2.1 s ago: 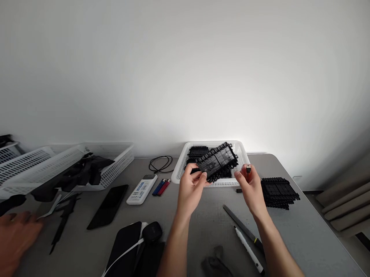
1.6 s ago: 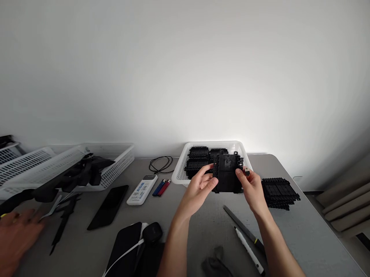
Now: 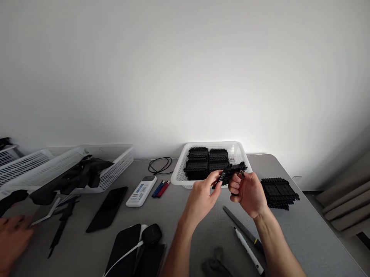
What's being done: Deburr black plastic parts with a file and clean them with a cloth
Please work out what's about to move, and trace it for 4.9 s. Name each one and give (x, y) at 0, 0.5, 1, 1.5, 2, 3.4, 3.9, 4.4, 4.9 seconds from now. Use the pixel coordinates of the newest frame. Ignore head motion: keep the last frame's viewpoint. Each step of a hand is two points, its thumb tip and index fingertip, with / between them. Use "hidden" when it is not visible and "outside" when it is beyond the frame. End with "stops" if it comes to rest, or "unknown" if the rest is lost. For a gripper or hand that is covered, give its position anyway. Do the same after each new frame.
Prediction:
black ribbed plastic plate: (230, 172) (227, 171) (217, 174) (227, 166) (223, 166) (221, 167) (225, 168) (211, 165) (214, 176)
orange lighter: (240, 182) (240, 183) (239, 186) (252, 176) (243, 187) (236, 183) (235, 184) (241, 183) (210, 228)
left hand: (223, 183)/(226, 172) (219, 179)/(219, 170) (208, 174)/(209, 168) (213, 178)/(211, 163) (212, 175)/(209, 167) (210, 177)/(207, 167) (211, 179)/(209, 172) (201, 174)/(197, 166) (201, 183)/(196, 182)
right hand: (242, 174)/(240, 182) (240, 173)/(236, 185) (237, 172)/(234, 178) (239, 173)/(247, 179) (242, 175)/(239, 187) (238, 176)/(238, 185) (237, 179)/(237, 186) (242, 174)/(239, 184) (214, 229)/(214, 228)

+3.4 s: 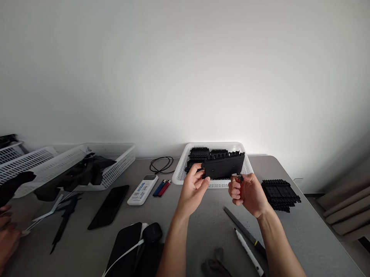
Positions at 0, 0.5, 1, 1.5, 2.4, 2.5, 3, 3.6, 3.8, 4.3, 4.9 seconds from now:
black ribbed plastic plate: (223, 166) (227, 168) (213, 164) (216, 175) (227, 191) (233, 185) (224, 188) (219, 177) (216, 174) (218, 176) (219, 179)
orange lighter: (238, 183) (237, 184) (244, 182) (212, 226) (220, 233) stops
flat metal file with black and yellow handle: (246, 231) (246, 231) (246, 231) (246, 231) (246, 231) (246, 231) (246, 231) (264, 221) (285, 210) (244, 158) (237, 159)
left hand: (212, 176)/(209, 167) (213, 178)/(211, 172) (203, 173)/(199, 165) (203, 182)/(198, 181) (203, 192)/(206, 200) (203, 189)/(206, 179) (210, 183)/(209, 170) (201, 178)/(199, 166) (198, 175)/(196, 164) (201, 175)/(199, 165) (212, 176)/(211, 170)
right hand: (240, 176)/(240, 185) (239, 179)/(239, 186) (244, 174)/(241, 184) (215, 229)/(215, 228) (243, 196)/(242, 188) (245, 194)/(244, 187) (254, 232)/(250, 226) (274, 241)/(267, 239) (285, 228)/(276, 230) (244, 170)/(240, 179) (237, 172)/(235, 177)

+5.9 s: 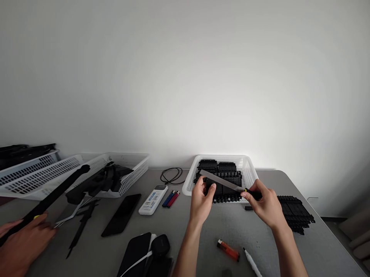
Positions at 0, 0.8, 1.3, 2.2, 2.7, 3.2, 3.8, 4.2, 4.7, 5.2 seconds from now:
black ribbed plastic plate: (223, 188) (224, 189) (223, 188) (222, 188) (221, 186) (222, 188) (230, 195) (227, 190) (230, 195) (235, 211)
flat metal file with black and yellow handle: (231, 185) (232, 188) (235, 184) (242, 182) (249, 178) (237, 183) (254, 165) (259, 164) (245, 166) (247, 167)
left hand: (216, 183)/(215, 178) (216, 185)/(214, 182) (215, 183)/(214, 180) (215, 183)/(209, 178) (214, 183)/(208, 178) (216, 184)/(211, 177) (225, 189)/(223, 187) (219, 187)/(214, 182) (224, 183)/(219, 185) (233, 208)/(234, 201)
right hand: (242, 194)/(253, 197) (241, 196)/(251, 197) (245, 194)/(255, 196) (250, 192)/(260, 195) (255, 188)/(264, 193) (245, 191)/(254, 196) (238, 185)/(251, 175) (250, 179)/(256, 174) (239, 185)/(242, 177) (241, 188)/(243, 178)

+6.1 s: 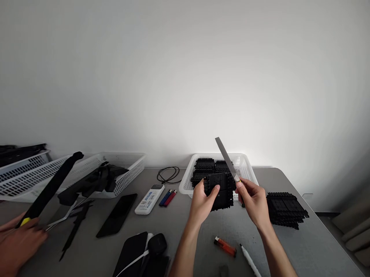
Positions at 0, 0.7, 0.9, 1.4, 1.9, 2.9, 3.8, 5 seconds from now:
black ribbed plastic plate: (219, 191) (214, 191) (213, 190) (213, 191) (209, 191) (212, 191) (209, 189) (214, 188)
flat metal file with black and yellow handle: (234, 172) (215, 186) (220, 185) (219, 185) (224, 180) (215, 186) (225, 180) (237, 174)
left hand: (219, 184)/(218, 176) (215, 184)/(213, 179) (214, 184)/(213, 178) (214, 184)/(212, 179) (211, 183)/(209, 179) (215, 184)/(212, 178) (210, 182)/(208, 178) (209, 179)/(200, 178)
right hand: (236, 184)/(234, 181) (223, 193)/(226, 209) (226, 193)/(228, 205) (227, 191)/(229, 206) (231, 189)/(231, 194) (225, 194)/(229, 214) (232, 189)/(231, 198) (232, 187)/(233, 190)

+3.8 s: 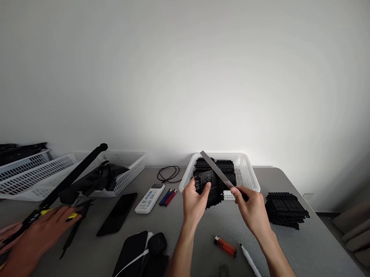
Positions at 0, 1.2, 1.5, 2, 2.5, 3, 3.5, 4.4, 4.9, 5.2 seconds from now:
black ribbed plastic plate: (209, 189) (214, 187) (222, 193) (217, 184) (217, 185) (217, 185) stops
flat metal file with black and yellow handle: (225, 179) (237, 173) (243, 169) (232, 176) (219, 186) (222, 185) (233, 180) (234, 181) stops
left hand: (210, 182)/(208, 177) (209, 178)/(200, 178) (220, 187)/(218, 179) (213, 181)/(210, 174) (213, 181)/(210, 174) (213, 181)/(210, 172) (214, 181)/(211, 174) stops
right hand: (231, 188)/(231, 198) (232, 186)/(233, 189) (238, 183)/(239, 183) (239, 186)/(238, 188) (228, 192)/(238, 198) (230, 192)/(244, 198) (240, 190)/(253, 196) (245, 189)/(258, 196) stops

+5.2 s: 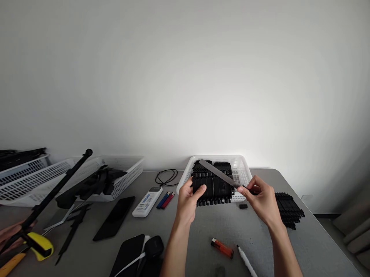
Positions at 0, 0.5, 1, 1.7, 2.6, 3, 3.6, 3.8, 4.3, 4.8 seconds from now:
black ribbed plastic plate: (212, 189) (213, 186) (216, 189) (222, 192) (222, 195) (218, 181) (223, 196) (219, 193) (218, 191) (216, 192)
flat metal file with black and yellow handle: (230, 181) (232, 179) (220, 188) (241, 169) (236, 171) (242, 177) (242, 172) (233, 176) (220, 185) (224, 185)
left hand: (209, 184)/(205, 177) (209, 183)/(205, 174) (213, 184)/(209, 179) (218, 187)/(215, 178) (215, 181)/(210, 173) (203, 176)/(204, 168) (223, 186)/(221, 179) (220, 183)/(216, 176) (219, 184)/(212, 174) (215, 183)/(208, 174)
right hand: (239, 188)/(251, 194) (241, 187)/(253, 193) (229, 195)/(243, 198) (237, 182)/(246, 173) (232, 186)/(233, 182) (235, 188)/(238, 183) (238, 182)/(238, 183) (237, 185)/(237, 195) (227, 191)/(229, 206) (230, 188)/(231, 204)

